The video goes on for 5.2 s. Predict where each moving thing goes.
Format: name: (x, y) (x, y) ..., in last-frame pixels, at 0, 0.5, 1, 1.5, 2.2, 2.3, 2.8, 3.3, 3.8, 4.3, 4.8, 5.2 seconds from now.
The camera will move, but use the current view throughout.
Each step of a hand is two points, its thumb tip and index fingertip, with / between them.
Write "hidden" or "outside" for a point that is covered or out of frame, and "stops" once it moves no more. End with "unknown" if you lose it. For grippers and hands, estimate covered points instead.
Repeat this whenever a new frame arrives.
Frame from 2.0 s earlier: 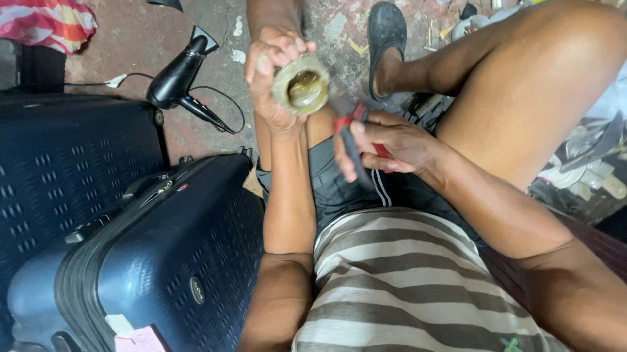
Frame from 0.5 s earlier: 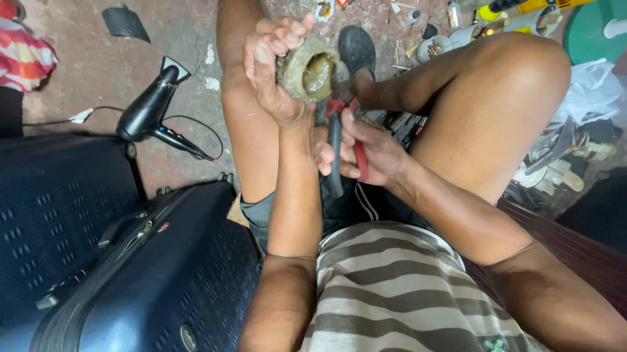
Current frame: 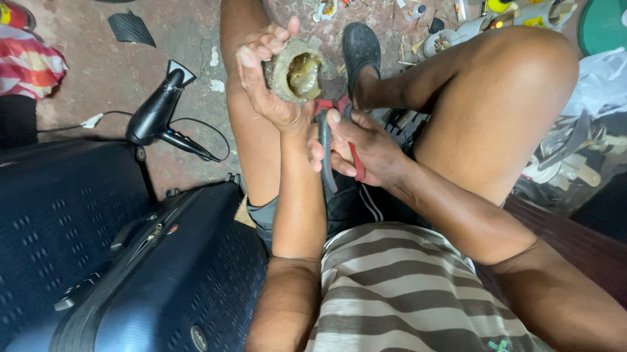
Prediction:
glue-encrusted jar: (296, 71) (285, 72) (295, 76) (281, 76) (285, 78) (286, 74) (291, 77) (300, 76) (306, 71) (311, 73) (318, 74) (294, 70)
red and gray cutting pliers: (333, 122) (332, 119) (343, 118) (336, 107) (315, 131) (317, 127) (328, 125) (339, 117) (350, 107) (354, 105) (358, 93) (353, 133)
left hand: (243, 58)/(266, 57) (226, 54)/(256, 58) (236, 60)/(266, 62) (221, 61)/(255, 58) (224, 57)/(261, 65) (228, 55)/(261, 60) (233, 56)/(263, 57) (245, 52)/(271, 59) (261, 49)/(281, 57) (266, 48)/(285, 59) (281, 42)/(296, 56) (241, 43)/(269, 51)
right hand: (335, 111)/(311, 122) (327, 118)/(317, 141) (331, 116)/(338, 144) (324, 118)/(343, 103) (333, 126)/(309, 153) (324, 126)/(304, 150) (327, 117)/(310, 137) (336, 109)/(319, 128) (342, 101)/(336, 124) (344, 103)/(350, 125) (347, 105)/(371, 98) (349, 135)/(337, 147)

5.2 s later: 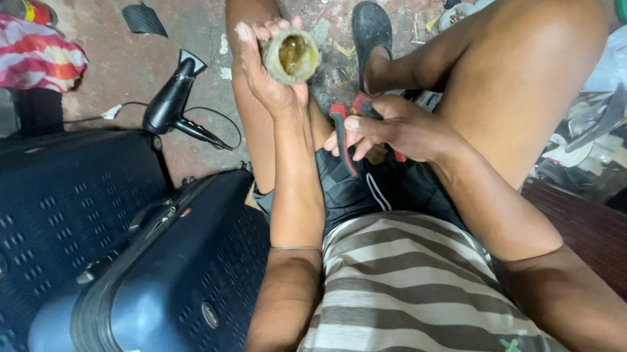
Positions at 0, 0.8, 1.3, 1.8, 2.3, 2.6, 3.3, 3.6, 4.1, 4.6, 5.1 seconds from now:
glue-encrusted jar: (291, 57) (299, 72) (308, 64) (314, 59) (315, 74) (298, 55) (289, 69) (297, 66) (321, 69) (319, 69) (324, 71)
red and gray cutting pliers: (353, 117) (347, 105) (359, 76) (356, 69) (338, 96) (358, 84) (329, 108) (344, 102) (366, 84) (362, 79) (360, 80)
left hand: (236, 33)/(265, 39) (253, 42)/(279, 51) (260, 35)/(282, 48) (283, 36)/(295, 48) (280, 32)/(291, 30) (273, 27)/(295, 16) (257, 44)/(271, 33) (264, 38)/(283, 31) (294, 31)/(314, 43) (291, 32)/(310, 45) (298, 37)/(315, 49)
right hand: (347, 119)/(338, 133) (337, 101)/(345, 140) (345, 87)/(369, 73) (348, 85)/(373, 74) (331, 108)/(354, 98) (361, 99)/(378, 92) (337, 102)/(325, 131) (336, 96)/(338, 128) (350, 89)/(367, 105) (354, 93)/(374, 85) (355, 99)/(380, 96)

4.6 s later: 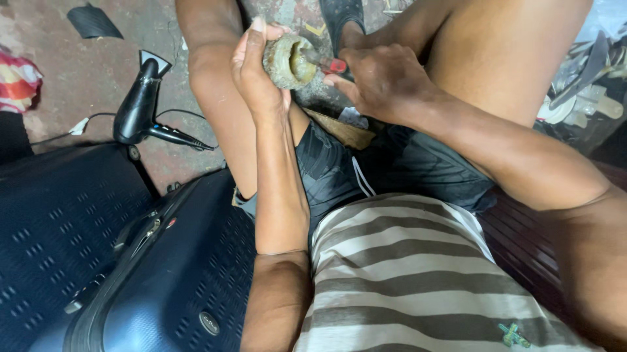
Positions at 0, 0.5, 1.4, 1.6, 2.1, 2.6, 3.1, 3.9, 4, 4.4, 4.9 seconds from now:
glue-encrusted jar: (289, 62) (294, 63) (275, 51) (253, 52) (263, 73) (273, 81) (276, 79) (279, 70) (280, 68) (281, 67) (295, 57)
red and gray cutting pliers: (336, 66) (335, 67) (322, 73) (323, 107) (323, 117) (315, 114) (323, 103) (329, 86) (329, 82) (334, 73) (342, 71)
left hand: (252, 25)/(276, 36) (261, 30)/(282, 40) (230, 19)/(257, 28) (201, 29)/(226, 33) (213, 38)/(249, 45) (223, 47)/(260, 55) (224, 49)/(255, 57) (227, 44)/(256, 50) (230, 46)/(257, 54) (233, 38)/(259, 43) (247, 25)/(273, 37)
right hand: (330, 83)/(350, 70) (331, 89)/(358, 81) (315, 83)/(330, 88) (318, 111)/(312, 120) (329, 123)/(329, 147) (317, 118)/(310, 143) (315, 104)/(326, 139) (314, 92)/(331, 110) (312, 90)/(330, 104) (321, 90)/(332, 81) (339, 90)/(351, 70)

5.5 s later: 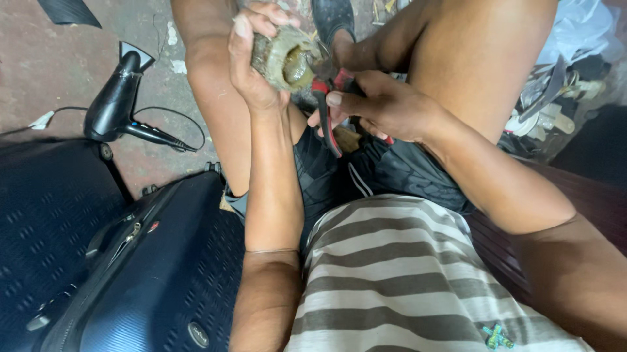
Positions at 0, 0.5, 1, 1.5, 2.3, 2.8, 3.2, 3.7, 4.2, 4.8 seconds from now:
glue-encrusted jar: (284, 59) (291, 57) (322, 62) (285, 61) (240, 49) (296, 77) (318, 27) (312, 36) (306, 49) (317, 66)
red and gray cutting pliers: (332, 90) (343, 77) (352, 81) (348, 103) (309, 63) hidden hidden hidden hidden hidden
left hand: (238, 24)/(267, 37) (245, 22)/(274, 37) (299, 22)/(314, 38) (234, 22)/(268, 36) (163, 17)/(222, 9) (232, 13)/(292, 29) (342, 77)/(314, 52) (323, 57)/(317, 50) (318, 63)/(312, 59) (321, 97)/(333, 77)
right hand: (333, 98)/(340, 123) (333, 83)/(351, 106) (343, 94)/(356, 99) (343, 115)/(336, 115) (304, 67)/(307, 63) (306, 28)/(277, 54) outside/(310, 17) (335, 8)/(315, 12) (326, 19)/(310, 15) (319, 28)/(299, 54)

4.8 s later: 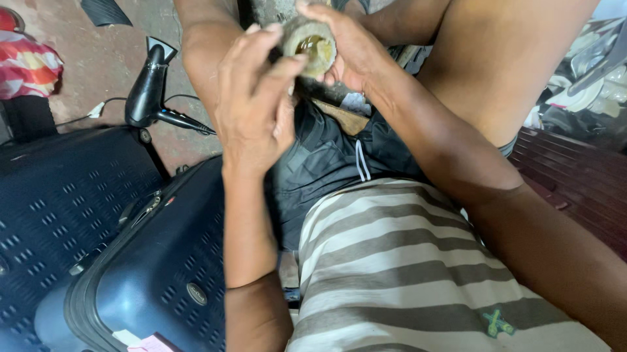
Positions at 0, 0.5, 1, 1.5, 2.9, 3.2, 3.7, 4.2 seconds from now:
glue-encrusted jar: (310, 46) (316, 92) (304, 116) (302, 103) (303, 121) (315, 137) (321, 132) (342, 148)
left hand: (294, 78)/(300, 57) (316, 103)/(321, 78) (312, 103)/(304, 95) (276, 100)/(267, 93) (263, 132)/(264, 129) (266, 149)/(269, 145) (299, 148)/(268, 115) (325, 167)/(320, 157)
right hand: (308, 5)/(292, 34) (303, 39)/(300, 85) (295, 68)/(303, 115) (289, 134)/(277, 80) (303, 160)/(282, 103) (319, 178)/(291, 119) (319, 175)/(288, 109) (342, 196)/(303, 127)

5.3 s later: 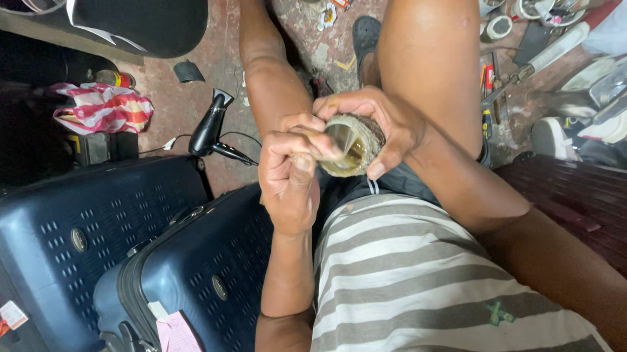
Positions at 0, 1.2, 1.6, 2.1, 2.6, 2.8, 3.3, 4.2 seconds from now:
glue-encrusted jar: (351, 144) (323, 106) (338, 106) (335, 96) (323, 85) (335, 101) (335, 99) (338, 106)
left hand: (304, 161)/(310, 155) (291, 114)/(263, 98) (296, 100)/(288, 80) (311, 105)/(307, 91) (317, 109)/(312, 95) (324, 110)/(314, 103) (299, 94)/(289, 98) (318, 106)/(299, 97)
right hand: (374, 175)/(325, 131) (305, 133)/(307, 76) (322, 143)/(319, 77) (322, 103)/(320, 72) (350, 57)/(309, 60) (337, 68)/(322, 85) (346, 65)/(324, 79) (341, 77)/(326, 87)

